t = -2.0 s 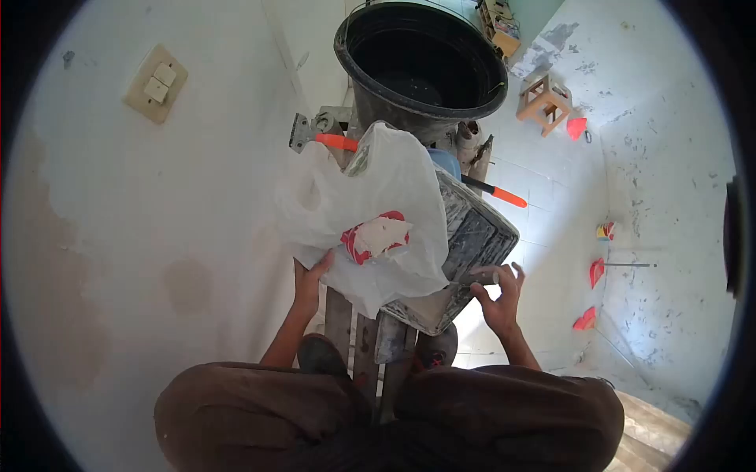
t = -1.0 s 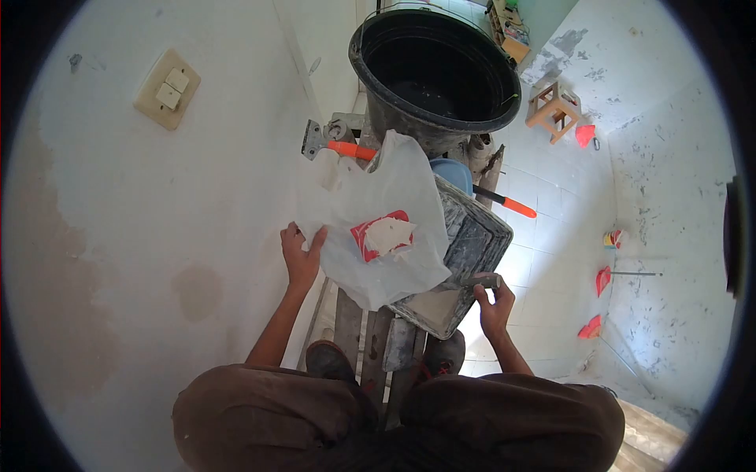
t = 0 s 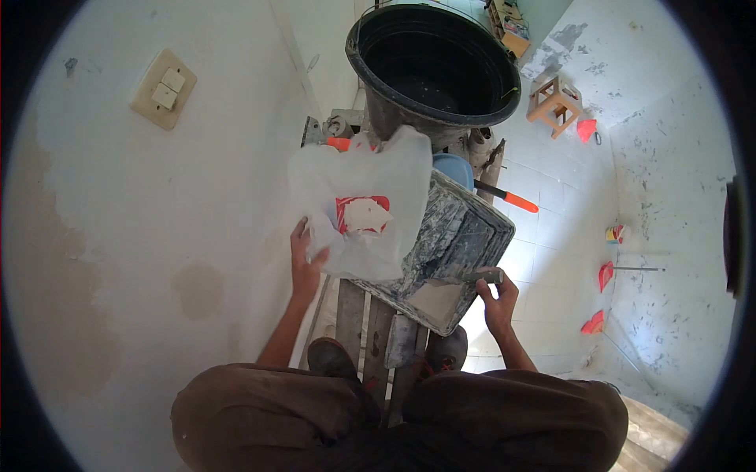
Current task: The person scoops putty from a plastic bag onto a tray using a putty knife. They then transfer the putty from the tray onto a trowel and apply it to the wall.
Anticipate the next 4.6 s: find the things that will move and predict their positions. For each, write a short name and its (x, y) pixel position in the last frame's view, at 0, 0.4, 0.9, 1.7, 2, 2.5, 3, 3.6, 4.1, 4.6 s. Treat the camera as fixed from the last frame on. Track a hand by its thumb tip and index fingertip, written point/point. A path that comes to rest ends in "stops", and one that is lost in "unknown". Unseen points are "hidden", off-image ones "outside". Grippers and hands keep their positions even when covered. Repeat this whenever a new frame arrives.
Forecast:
white plastic bag of putty powder: (360, 208) (368, 208) (349, 221) (339, 233) (339, 234) (342, 232) (343, 234) (348, 231) stops
black putty-stained tray: (442, 240) (443, 242) (436, 245) (426, 235) (426, 235) (430, 235) (434, 235) (439, 234) stops
putty knife with dark handle: (469, 277) (475, 269) (465, 317) (469, 332) (486, 313) (497, 333) (498, 314) (481, 305) (472, 308) (473, 301)
left hand: (328, 248)/(308, 220) (340, 230)/(335, 221) (324, 251)/(323, 248) (323, 272)/(313, 268) (322, 273)/(319, 270) (325, 273)/(318, 270) (326, 274)/(320, 272) (328, 269)/(322, 266) stops
right hand: (479, 281)/(480, 274) (483, 272)/(485, 265) (469, 329)/(475, 317) (472, 357)/(479, 349) (508, 329)/(505, 331) (517, 345)/(511, 348) (525, 306)/(515, 315) (500, 301)/(497, 303) (489, 308)/(488, 308) (490, 304)/(489, 305)

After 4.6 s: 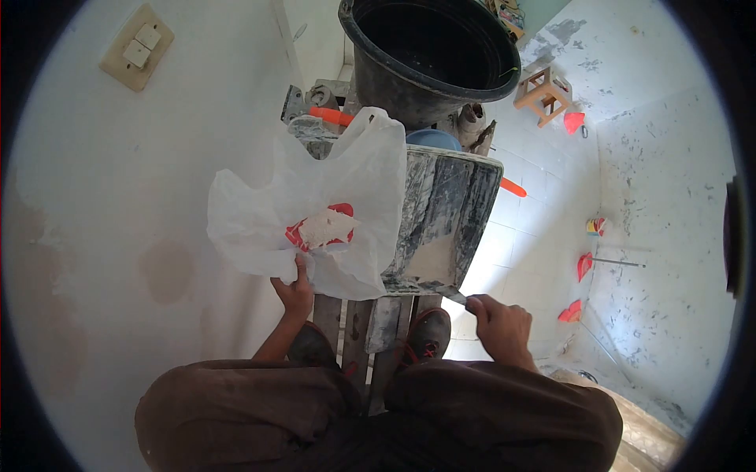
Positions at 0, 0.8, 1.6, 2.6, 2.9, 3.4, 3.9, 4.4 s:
putty knife with dark handle: (457, 297) (443, 300) (473, 210) (459, 244) (447, 246) (434, 262) (438, 259) (419, 266)
right hand: (475, 301)/(474, 302) (450, 305)/(452, 304) (499, 205)/(488, 200) (481, 240)/(470, 231) (470, 234)/(462, 228) (455, 252)/(449, 246) (461, 252)/(455, 246) (445, 263)/(430, 256)

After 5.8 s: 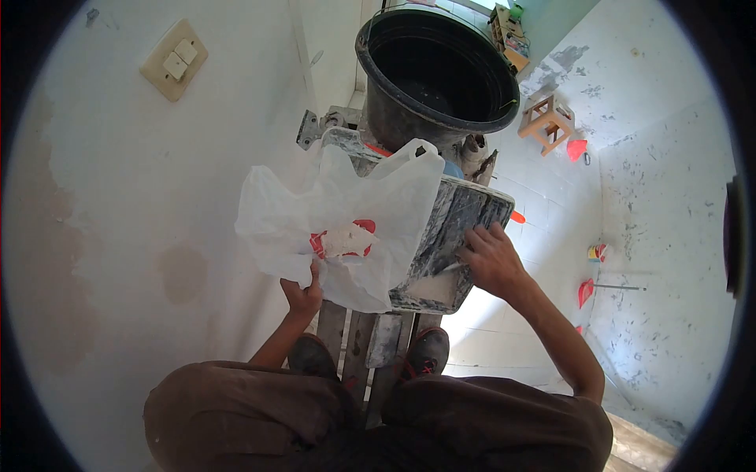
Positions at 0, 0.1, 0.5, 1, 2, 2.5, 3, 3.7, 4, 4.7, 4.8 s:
putty knife with dark handle: (455, 267) (450, 275) (457, 269) (455, 282) (461, 279) (448, 319) (470, 324) (481, 333) (471, 322) (446, 315) (449, 312)
right hand: (473, 260)/(466, 254) (471, 268)/(464, 262) (483, 269)/(475, 261) (477, 274)/(470, 270) (486, 281)/(480, 273) (453, 341)/(456, 329) (480, 343)/(484, 332) (509, 334)/(500, 334) (496, 321)/(491, 325) (456, 328)/(460, 321) (462, 322)/(465, 316)

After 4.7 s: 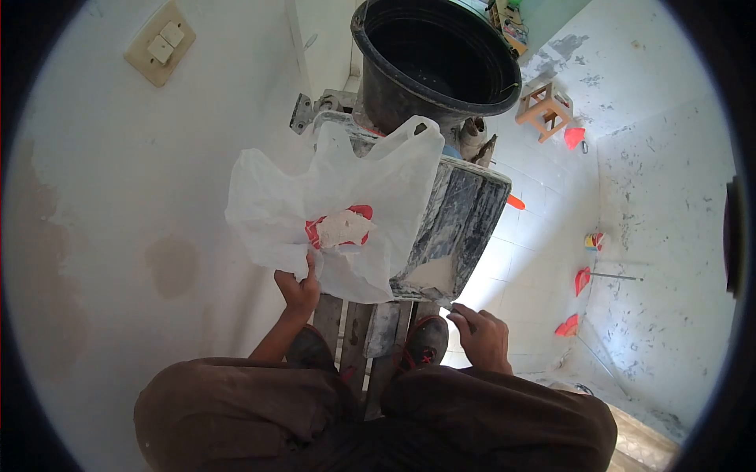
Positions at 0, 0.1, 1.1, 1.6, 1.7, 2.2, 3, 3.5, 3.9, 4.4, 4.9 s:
putty knife with dark handle: (446, 304) (450, 301) (470, 269) (456, 323) (459, 334) (459, 313) (459, 309) (444, 324) (472, 330) (443, 309) (482, 318)
right hand: (457, 318)/(460, 310) (463, 312)/(466, 305) (485, 298)/(487, 276) (462, 348)/(463, 333) (468, 353)/(469, 340) (468, 329)/(461, 320) (468, 320)/(448, 329) (459, 330)/(438, 347) (471, 341)/(465, 339) (440, 326)/(451, 325) (491, 333)/(495, 319)

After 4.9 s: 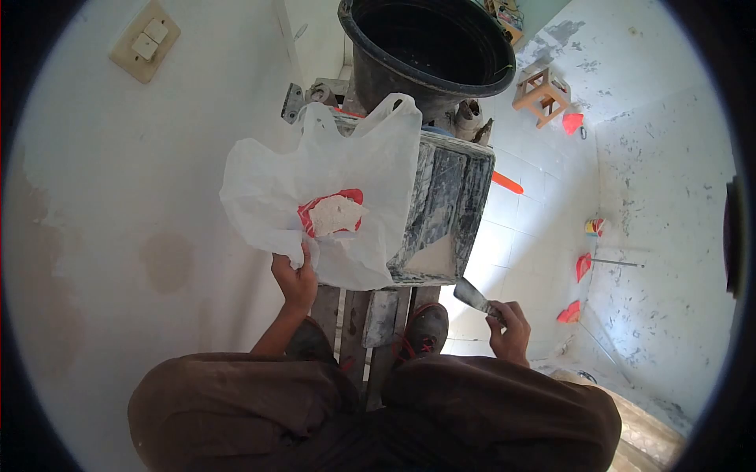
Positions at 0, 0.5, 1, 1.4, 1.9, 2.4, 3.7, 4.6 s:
black putty-stained tray: (429, 210) (431, 210) (429, 210) (429, 209) (428, 209) (430, 207) (434, 193) (435, 194)
putty knife with dark handle: (481, 304) (465, 296) (453, 294) (446, 320) (441, 293) (466, 319) (386, 230) (384, 224)
right hand: (490, 319)/(493, 305) (475, 309)/(477, 296) (463, 299)/(449, 301) (456, 322)/(442, 328) (444, 314)/(455, 295) (461, 337)/(471, 322) (405, 249)/(409, 232) (403, 237)/(405, 221)

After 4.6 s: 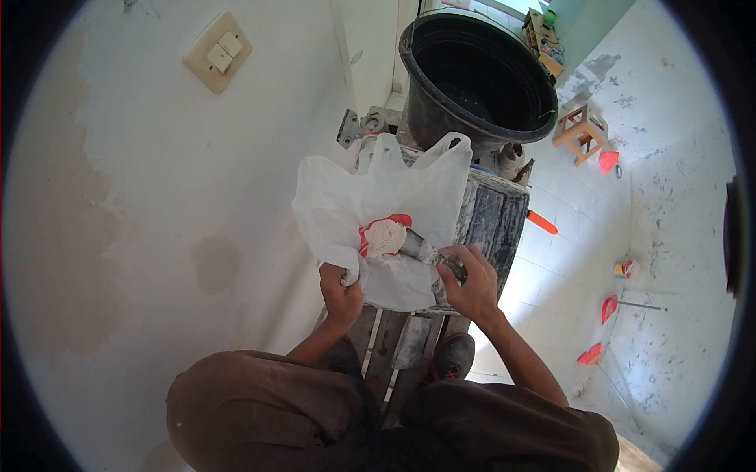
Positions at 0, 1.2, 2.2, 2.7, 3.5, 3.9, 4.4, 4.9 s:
putty knife with dark handle: (429, 254) (479, 276) (487, 267) (478, 283) (480, 279) (482, 277) (483, 280) (475, 302)
right hand: (445, 268)/(448, 254) (491, 292)/(494, 276) (500, 261)/(493, 260) (495, 280)/(488, 274) (496, 282)/(488, 273) (497, 275)/(489, 270) (501, 284)/(494, 273) (493, 308)/(491, 300)

